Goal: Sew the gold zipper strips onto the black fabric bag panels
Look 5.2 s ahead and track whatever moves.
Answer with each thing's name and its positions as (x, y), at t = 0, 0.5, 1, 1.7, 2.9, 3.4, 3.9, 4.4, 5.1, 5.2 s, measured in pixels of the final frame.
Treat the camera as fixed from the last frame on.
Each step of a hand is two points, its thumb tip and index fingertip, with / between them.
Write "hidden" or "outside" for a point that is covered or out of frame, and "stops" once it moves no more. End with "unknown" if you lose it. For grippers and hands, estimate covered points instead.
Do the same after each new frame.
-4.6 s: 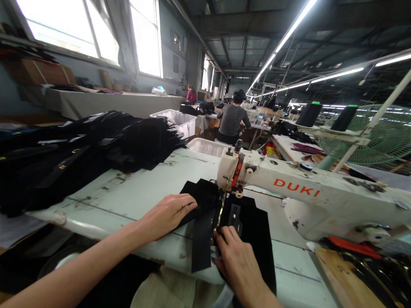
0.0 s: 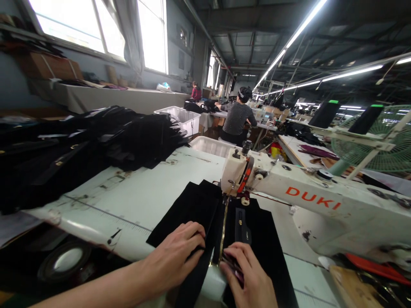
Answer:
black fabric bag panel with gold zipper: (222, 235) (223, 234) (223, 231) (222, 234) (220, 233) (220, 228) (216, 229) (217, 230) (222, 231) (222, 232)
purple-handled thread snips: (234, 268) (224, 290) (227, 265) (222, 280) hidden hidden hidden (221, 287) (224, 278) (224, 276)
left hand: (198, 250)/(205, 253) (201, 262)/(217, 264) (199, 246)/(211, 252) (191, 270)/(217, 266) (217, 251)/(220, 257) (213, 249)/(221, 257) (206, 259)/(217, 260) (192, 255)/(215, 250) (197, 258)/(220, 258) (196, 259)/(221, 257)
right hand: (222, 263)/(220, 259) (224, 280)/(216, 258) (239, 267)/(221, 258) (237, 276)/(218, 256) unknown

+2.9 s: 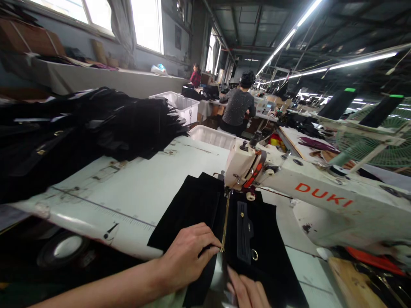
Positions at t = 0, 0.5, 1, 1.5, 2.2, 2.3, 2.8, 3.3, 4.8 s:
black fabric bag panel with gold zipper: (223, 228) (223, 224) (219, 224) (220, 224) (225, 226) (225, 227) (223, 228) (223, 229) (218, 219)
purple-handled thread snips: hidden hidden hidden (224, 282) (226, 272) (227, 270) (228, 264) (242, 266) (227, 225)
left hand: (220, 246)/(223, 252) (217, 245)/(225, 253) (209, 254)/(220, 256) (194, 251)/(219, 245) (200, 253)/(224, 254) (198, 255)/(225, 253) (205, 258)/(220, 256) (192, 263)/(219, 263) unknown

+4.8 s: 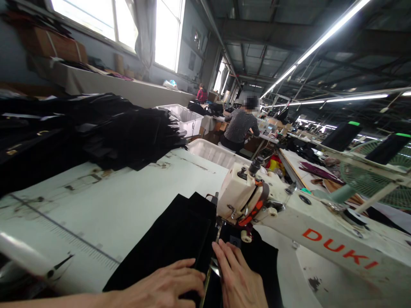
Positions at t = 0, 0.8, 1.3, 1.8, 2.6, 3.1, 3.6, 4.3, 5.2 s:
black fabric bag panel with gold zipper: (205, 257) (207, 242) (209, 240) (209, 231) (211, 225) (212, 217) (214, 218) (215, 215) (214, 211)
purple-handled thread snips: (216, 268) (218, 257) (217, 262) (221, 265) hidden hidden (224, 258) (228, 243) hidden
right hand: (233, 272)/(213, 242) (235, 259)/(215, 234) (236, 266)/(215, 239) (236, 272)/(213, 242) (234, 269)/(213, 248) (239, 271)/(218, 237) (229, 257)/(228, 240) (228, 237)/(229, 242) (238, 249)/(218, 231)

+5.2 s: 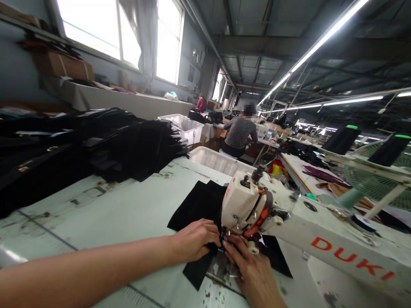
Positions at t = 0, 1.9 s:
left hand: (207, 249)/(222, 252) (217, 248)/(223, 249)
right hand: (245, 262)/(224, 243) (231, 254)/(224, 241)

